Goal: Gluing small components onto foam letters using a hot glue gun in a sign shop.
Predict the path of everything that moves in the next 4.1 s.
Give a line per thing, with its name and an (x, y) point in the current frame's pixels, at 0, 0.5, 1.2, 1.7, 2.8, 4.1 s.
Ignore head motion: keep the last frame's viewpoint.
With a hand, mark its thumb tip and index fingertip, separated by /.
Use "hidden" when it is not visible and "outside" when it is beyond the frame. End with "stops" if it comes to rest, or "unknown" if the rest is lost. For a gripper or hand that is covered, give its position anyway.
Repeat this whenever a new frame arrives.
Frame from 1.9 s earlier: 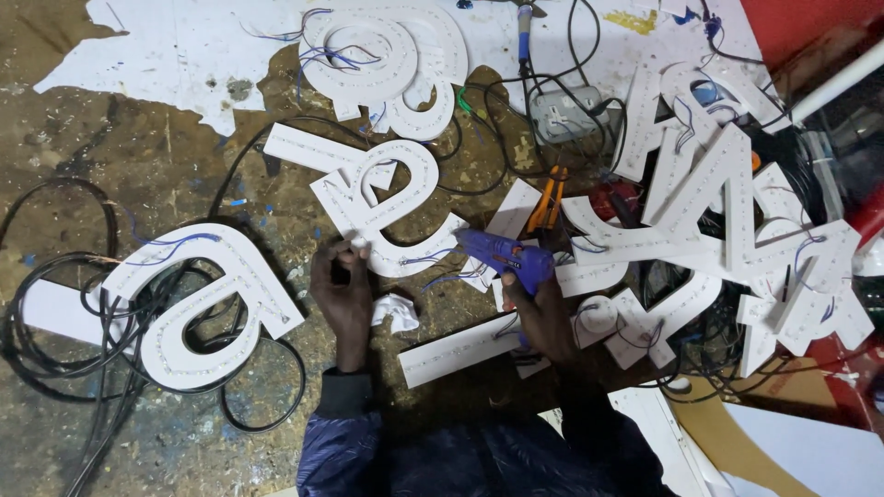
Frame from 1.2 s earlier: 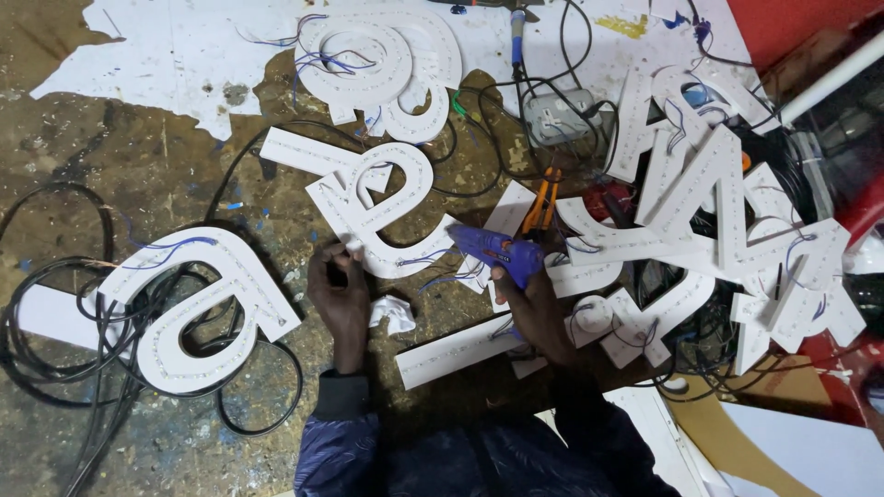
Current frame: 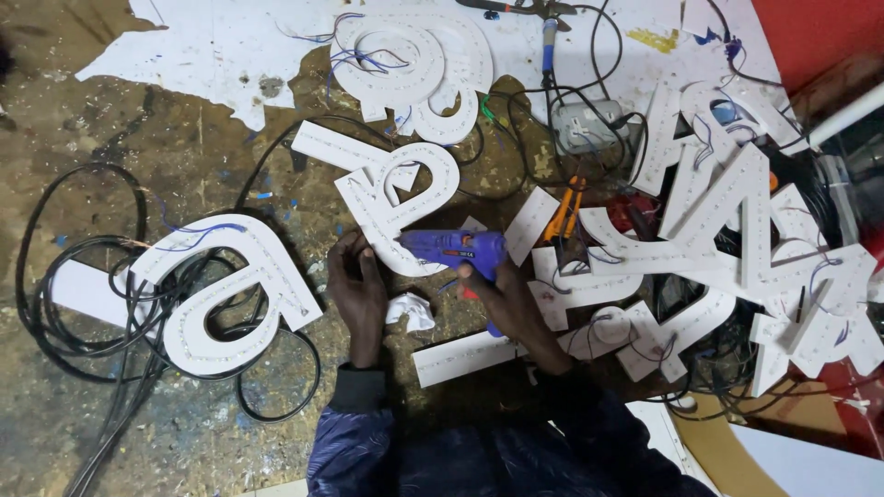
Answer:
blue hot glue gun: (463, 253) (452, 257) (455, 246) (450, 241) (447, 218) (418, 212)
left hand: (364, 252)/(352, 238) (363, 253)/(350, 236) (363, 254)/(353, 239) (365, 250)/(353, 238) (338, 212)/(299, 192) (365, 220)/(319, 179)
right hand: (458, 270)/(459, 258) (447, 277)/(453, 270) (447, 264)/(454, 259) (443, 260)/(452, 258) (444, 231)/(442, 234) (415, 232)/(415, 241)

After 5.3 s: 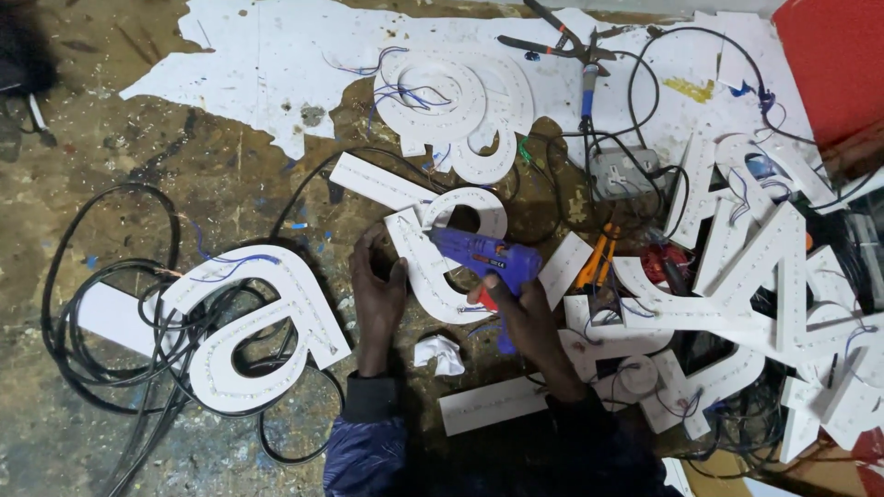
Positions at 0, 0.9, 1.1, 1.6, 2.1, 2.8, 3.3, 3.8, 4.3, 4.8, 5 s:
blue hot glue gun: (495, 260) (520, 291) (554, 279) (555, 275) (562, 275) (552, 235) (542, 231) (540, 231) (516, 229) (496, 252) (491, 254)
right hand: (489, 279)/(481, 286) (508, 315)/(510, 302) (538, 297)/(537, 318) (540, 291)/(546, 308) (545, 297)/(551, 316) (534, 254)/(539, 262) (528, 247)/(533, 251) (531, 246)/(537, 245) (500, 246)/(501, 253) (485, 274)/(489, 286) (482, 276)/(486, 289)

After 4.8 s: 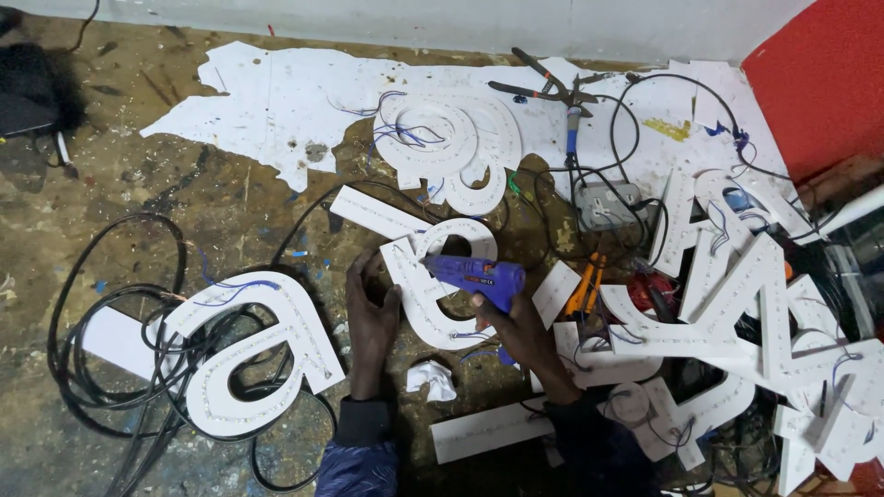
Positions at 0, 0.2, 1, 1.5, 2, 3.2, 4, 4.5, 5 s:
blue hot glue gun: (483, 277) (479, 280) (477, 281) (515, 259) (506, 254) (494, 251) (595, 300) (629, 358) (686, 426)
white foam letter e: (443, 287) (443, 288) (443, 287) (446, 284) (446, 283) (446, 283) (449, 286) (396, 297) (452, 353)
left hand: (400, 285)/(369, 248) (401, 285)/(369, 248) (394, 285)/(367, 250) (398, 286)/(371, 253) (396, 287)/(376, 257) (401, 286)/(369, 253) (400, 288)/(365, 259) (345, 333)/(319, 331) (406, 387)/(384, 385)
right hand: (473, 298)/(477, 311) (469, 300)/(474, 313) (472, 303)/(477, 311) (506, 280)/(512, 299) (494, 266)/(496, 277) (479, 273)/(499, 262) (594, 315)/(578, 309) (642, 379)/(616, 382) (700, 447)/(668, 448)

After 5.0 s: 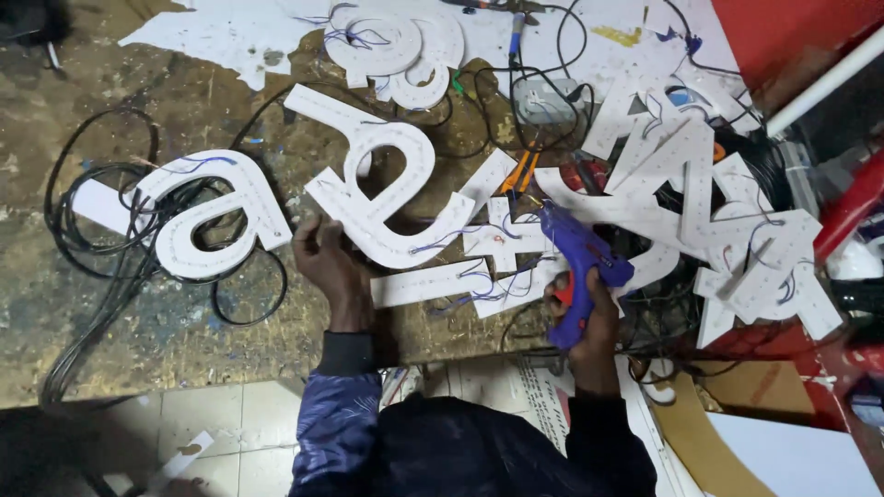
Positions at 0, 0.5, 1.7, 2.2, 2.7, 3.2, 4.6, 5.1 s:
blue hot glue gun: (583, 251) (554, 302) (522, 276) (488, 217) (483, 182) (479, 176) (470, 142) (469, 154)
white foam letter e: (383, 204) (327, 271) (306, 302) (300, 304) stops
white foam letter r: (343, 120) (343, 120) (343, 120) (343, 120) (343, 120) (343, 120) (357, 134) (331, 160)
left hand: (336, 224)/(316, 221) (300, 321)/(277, 326) (320, 337)/(308, 324) (324, 247)/(310, 231) (347, 236)/(339, 215) (366, 222)/(348, 211) (330, 158)/(306, 131) (366, 152)/(352, 170)
right hand: (594, 267)/(570, 274) (564, 314)/(542, 321) (529, 291)/(510, 276) (495, 234)/(478, 227) (454, 213)/(464, 193) (451, 215)/(460, 193) (447, 168)/(451, 155) (446, 181)/(447, 164)

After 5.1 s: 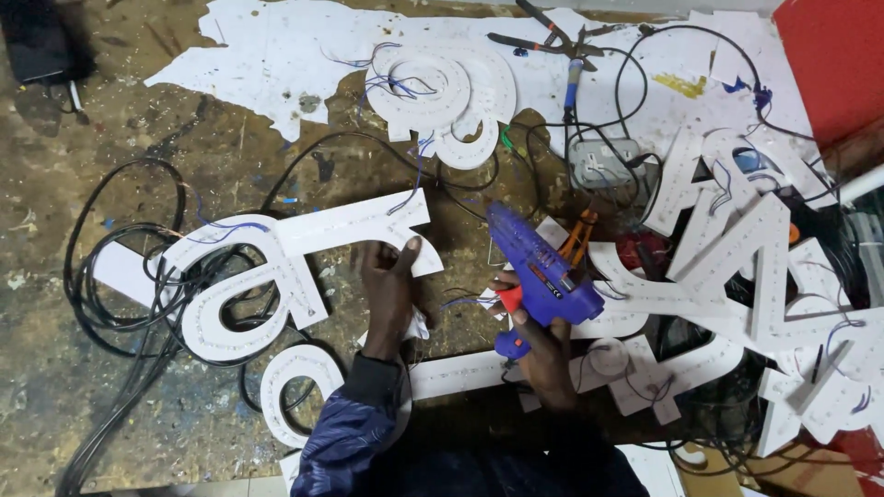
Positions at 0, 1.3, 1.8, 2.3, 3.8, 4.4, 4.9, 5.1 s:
blue hot glue gun: (541, 273) (506, 292) (502, 295) (506, 293) (515, 294) (501, 301) (499, 303) (520, 304)
white foam letter r: (369, 224) (388, 259) (391, 265) (394, 261) (389, 260) (382, 259) stops
left hand: (416, 240)/(399, 256) (369, 265)/(440, 276) (387, 270)/(450, 270) (390, 273)/(449, 269) (371, 278)/(414, 314) (364, 270)/(406, 257) (365, 271)/(410, 298) (353, 271)/(405, 248)
right hand: (514, 303)/(515, 279) (514, 317)/(506, 317) (503, 320)/(489, 332) (498, 318)/(490, 330) (506, 320)/(493, 315) (493, 330)/(491, 325) (490, 333)/(491, 338) (507, 330)/(495, 326)

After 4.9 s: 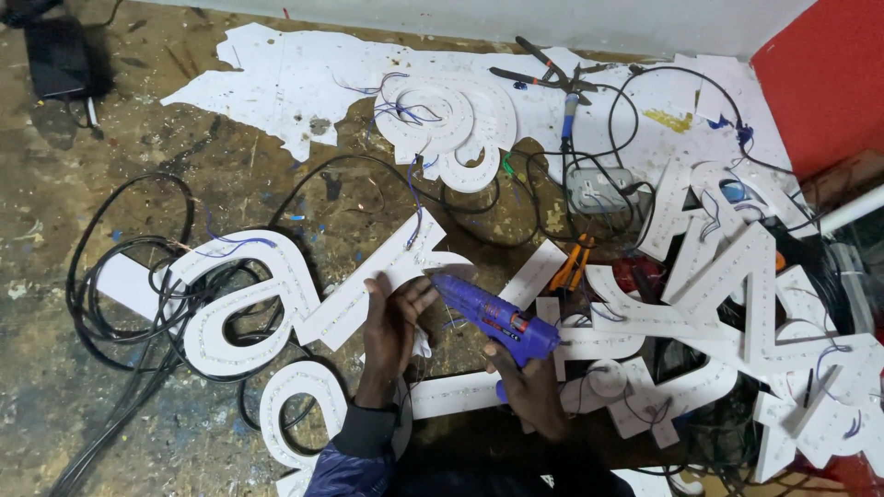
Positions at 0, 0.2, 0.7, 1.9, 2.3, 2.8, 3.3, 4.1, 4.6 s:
blue hot glue gun: (499, 319) (519, 319) (544, 316) (529, 321) (546, 308) (540, 301) (532, 299) (548, 301) (562, 309)
white foam letter r: (385, 273) (380, 270) (384, 267) (378, 272) (393, 276) (405, 276) (403, 276) (385, 263) (397, 246)
left hand: (369, 284)/(412, 312) (358, 283)/(409, 262) (364, 279)/(410, 319) (360, 281)/(405, 316) (380, 284)/(444, 290) (394, 286)/(450, 294) (394, 283)/(447, 297) (374, 268)/(429, 266) (397, 247)/(404, 238)
right hand: (489, 348)/(491, 354) (507, 343)/(495, 341) (534, 339)/(522, 347) (519, 347)/(522, 355) (541, 333)/(517, 326) (529, 324)/(525, 348) (521, 327)/(521, 342) (534, 322)/(530, 346) (555, 328)/(535, 354)

